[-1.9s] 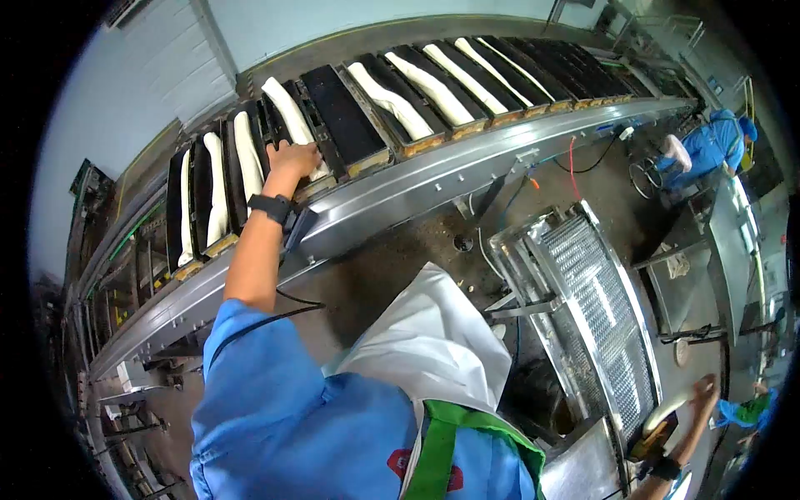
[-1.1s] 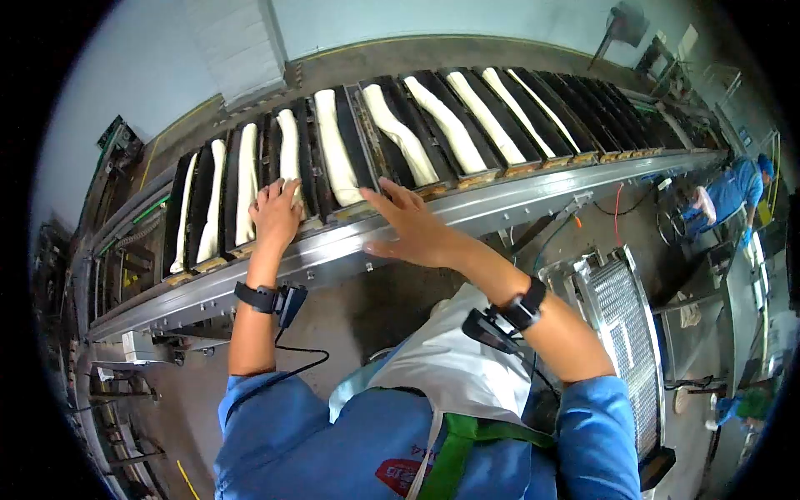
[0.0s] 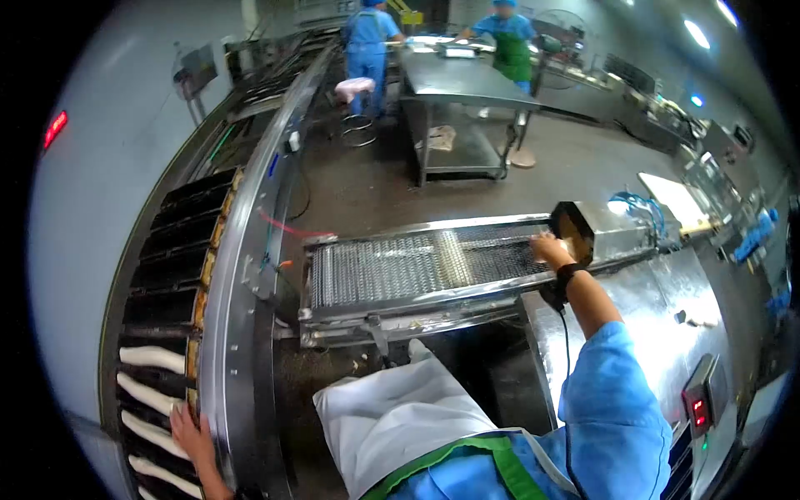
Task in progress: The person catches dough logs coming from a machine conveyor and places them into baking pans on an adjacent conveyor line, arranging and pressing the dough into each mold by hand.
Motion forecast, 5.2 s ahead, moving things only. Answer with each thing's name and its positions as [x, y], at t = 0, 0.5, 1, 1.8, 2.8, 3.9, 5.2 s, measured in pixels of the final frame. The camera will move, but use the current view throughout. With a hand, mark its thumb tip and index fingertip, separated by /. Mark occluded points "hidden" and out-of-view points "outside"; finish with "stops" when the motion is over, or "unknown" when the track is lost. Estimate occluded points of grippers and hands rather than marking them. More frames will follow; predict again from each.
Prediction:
dough log: hidden [571, 235] [482, 161] [227, 193] stops
dough log: hidden hidden hidden hidden [504, 225] [184, 221] [211, 230]
black five-mold baking pan: [178, 250] [178, 250] [178, 250] [177, 325] [221, 215] [204, 252] [220, 217]
left hand: [200, 420]/[181, 406] [205, 405]/[182, 398] [193, 394]/[177, 392] [196, 390]/[187, 391] [224, 273]/[212, 271] [199, 290]/[190, 295] [210, 259]/[204, 261]
right hand: [535, 251]/[531, 241] [536, 245]/[537, 242] [449, 94]/[447, 90] [250, 296]/[241, 288] [513, 240]/[511, 230] [205, 215]/[203, 206] [246, 236]/[239, 227]

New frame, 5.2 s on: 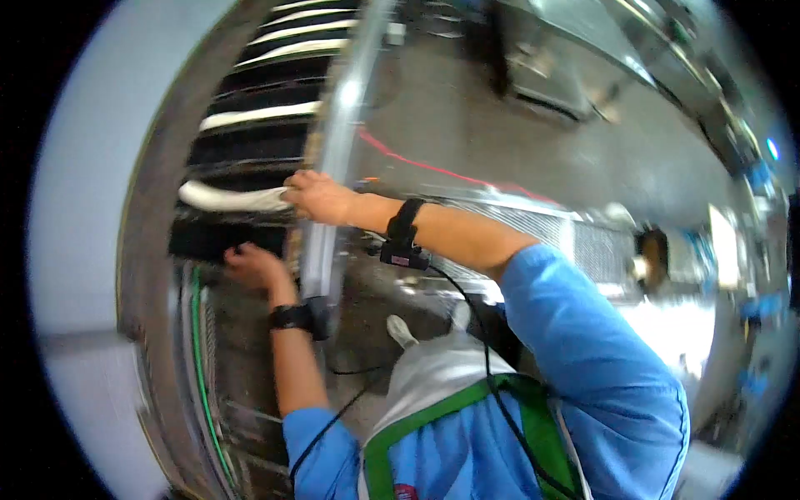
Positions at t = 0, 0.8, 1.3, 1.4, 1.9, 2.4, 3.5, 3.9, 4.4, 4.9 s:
dough log: [639, 267] [645, 254] [454, 186] [171, 308] [217, 263] [230, 263] [213, 288] stops
dough log: hidden hidden hidden hidden hidden [650, 263] [317, 78] [214, 248] stops
black five-mold baking pan: [248, 160] [247, 155] [240, 171] [238, 174] [246, 163] [236, 167] [247, 184] [244, 192] [216, 192] [245, 190]
left hand: [243, 247]/[232, 250] [244, 241]/[238, 247] [227, 263]/[220, 260] [223, 265]/[215, 263] [244, 253]/[230, 253] [238, 253]/[227, 264] [245, 287]/[232, 289] [242, 297]/[231, 293] [221, 301]/[217, 294] [249, 276]/[236, 267]
right hand: [310, 214]/[293, 195] [613, 245]/[616, 228] [660, 142]/[639, 76] [425, 99]/[415, 42] [498, 212]/[488, 194] [633, 278]/[638, 258] [433, 66]/[415, 40] [493, 186]/[480, 167] [623, 267]/[625, 249] [635, 246]/[638, 245]

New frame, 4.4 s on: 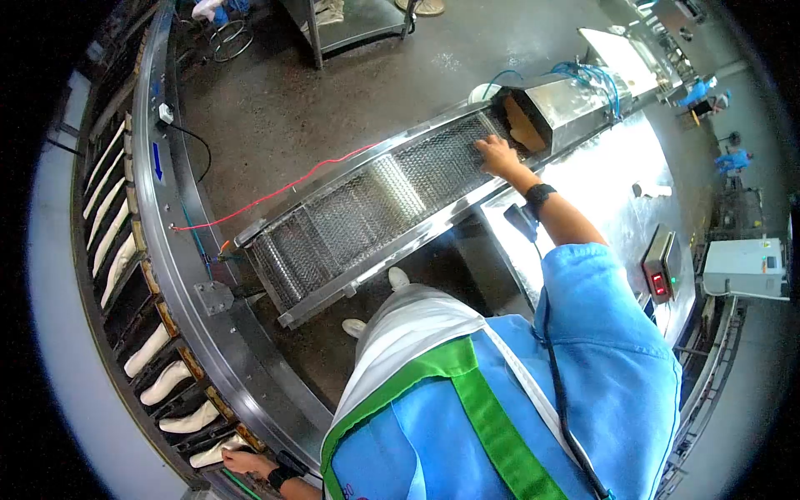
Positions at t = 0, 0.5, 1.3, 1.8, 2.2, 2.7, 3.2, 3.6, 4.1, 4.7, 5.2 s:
dough log: hidden hidden [117, 453] [151, 379] [160, 370] [161, 377] [188, 477] stops
dough log: hidden hidden hidden hidden hidden hidden outside outside outside outside [81, 99]
black five-mold baking pan: [165, 384] [171, 378] [190, 431] [199, 439] stops
left hand: [225, 452]/[220, 449] [213, 438]/[204, 439] [205, 408]/[194, 411] [173, 370]/[171, 362] [160, 364]/[145, 368] [158, 359]/[160, 364] [130, 205]/[123, 208] [334, 21]/[335, 8] [432, 11]/outside outside unknown
right hand: [484, 169]/[475, 148] [492, 128]/[495, 124] [130, 367]/[107, 334] [332, 156]/[329, 150] [443, 95]/[441, 97] [401, 45]/[401, 47] [453, 37]/[456, 28] [523, 106]/[539, 91] [528, 100]/[557, 83] [522, 84]/[543, 79] outside

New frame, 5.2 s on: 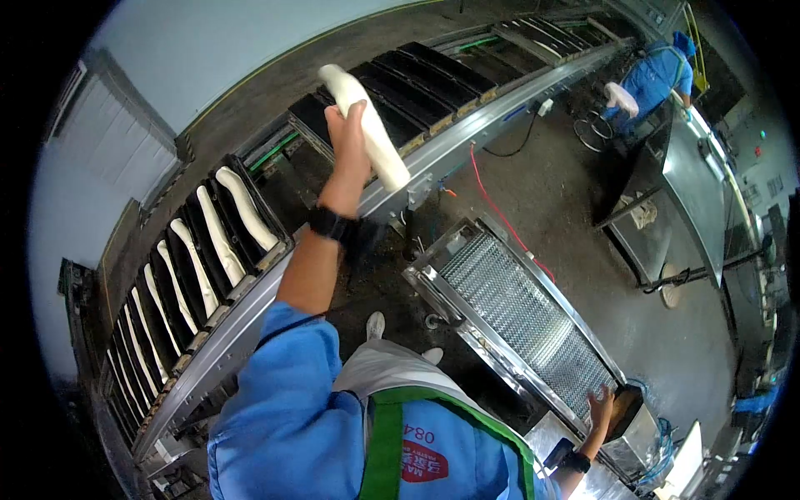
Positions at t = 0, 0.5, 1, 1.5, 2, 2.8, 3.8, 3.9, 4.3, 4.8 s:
dough log: [364, 126] [323, 144] [312, 158] [343, 142] stops
dough log: hidden [602, 384] [598, 349] [600, 267] [401, 121] [378, 132] stops
dough log: hidden hidden hidden hidden hidden [582, 353] [555, 201] [524, 158] [400, 114] [400, 114]
black five-mold baking pan: [400, 100] [400, 100] [400, 100] [391, 117] [385, 120] [415, 115] [395, 119] [395, 116] [397, 114] [408, 120]
left hand: [365, 104]/[355, 109] [343, 155]/[338, 145] [342, 172]/[334, 164] [368, 160]/[362, 146] [380, 165]/[375, 154] [392, 155]/[390, 146] [379, 162]/[376, 155] [380, 161]/[377, 154] [381, 156]/[379, 150] [376, 154]/[376, 148]
right hand: [589, 394]/[603, 386] [565, 351]/[580, 330] [574, 341]/[587, 327] [623, 263]/[633, 256] [444, 146]/[451, 130] [566, 338]/[574, 330] [613, 202]/[614, 199] [577, 158]/[579, 154] [465, 158]/[465, 150] [537, 294]/[545, 291]

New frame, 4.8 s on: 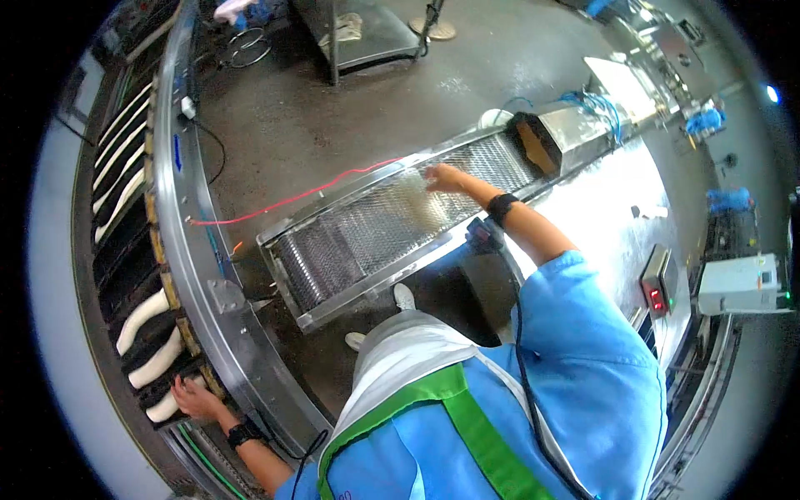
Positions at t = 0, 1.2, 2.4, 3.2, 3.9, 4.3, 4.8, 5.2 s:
dough log: hidden [157, 138] [144, 370] stops
dough log: hidden hidden hidden [535, 120] [74, 298] [137, 327] [133, 321] [140, 288]
black five-mold baking pan: [142, 322] [144, 319] [156, 403] [179, 414] [190, 417] stops
left hand: [184, 381]/[177, 378] [180, 398]/[173, 398] [168, 345]/[164, 342] [163, 346]/[168, 356] [161, 358]/[155, 359] [151, 326]/[149, 328] [140, 303]/[142, 312] [125, 280]/[128, 291]
right hand: [425, 191]/[423, 177] outside [516, 179]/[509, 162] [522, 108]/[516, 98] [154, 250]/[118, 260] [251, 133]/[239, 137] [307, 88]/[300, 89] [300, 75]/[292, 77]

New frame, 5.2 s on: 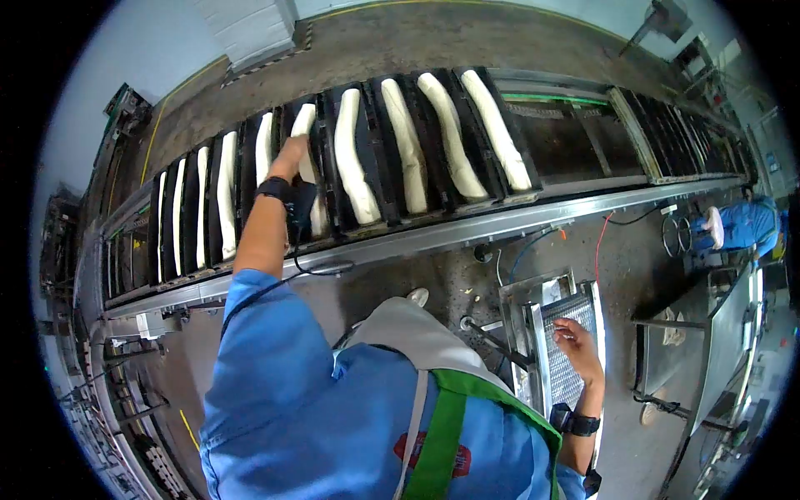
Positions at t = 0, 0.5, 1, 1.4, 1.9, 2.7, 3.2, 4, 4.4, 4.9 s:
dough log: [304, 156] [311, 173] hidden hidden hidden hidden hidden hidden hidden hidden
dough log: hidden hidden [625, 453] [623, 451] [714, 346] [554, 148] [535, 129] stops
dough log: hidden hidden hidden hidden hidden hidden [617, 457] [678, 224] [570, 139] [570, 139]
black five-mold baking pan: [652, 131] [652, 131] [652, 131] [652, 131] [652, 131] [591, 148] [597, 140] [587, 140] [596, 141] [600, 143]
left hand: [305, 137]/[300, 136] [310, 151]/[310, 144] [420, 111]/[414, 106] [561, 180]/[556, 165] [579, 212]/[579, 194] [568, 177]/[566, 161] [588, 178]/[587, 163] stops
right hand: [556, 339]/[557, 324] [600, 315]/[601, 301] [610, 374]/[620, 364] [605, 430]/[610, 426] [721, 369]/[727, 365] [615, 371]/[629, 357] [612, 440]/[619, 435] [733, 260]/[736, 254] [636, 307]/[647, 293] [592, 458]/[599, 454]

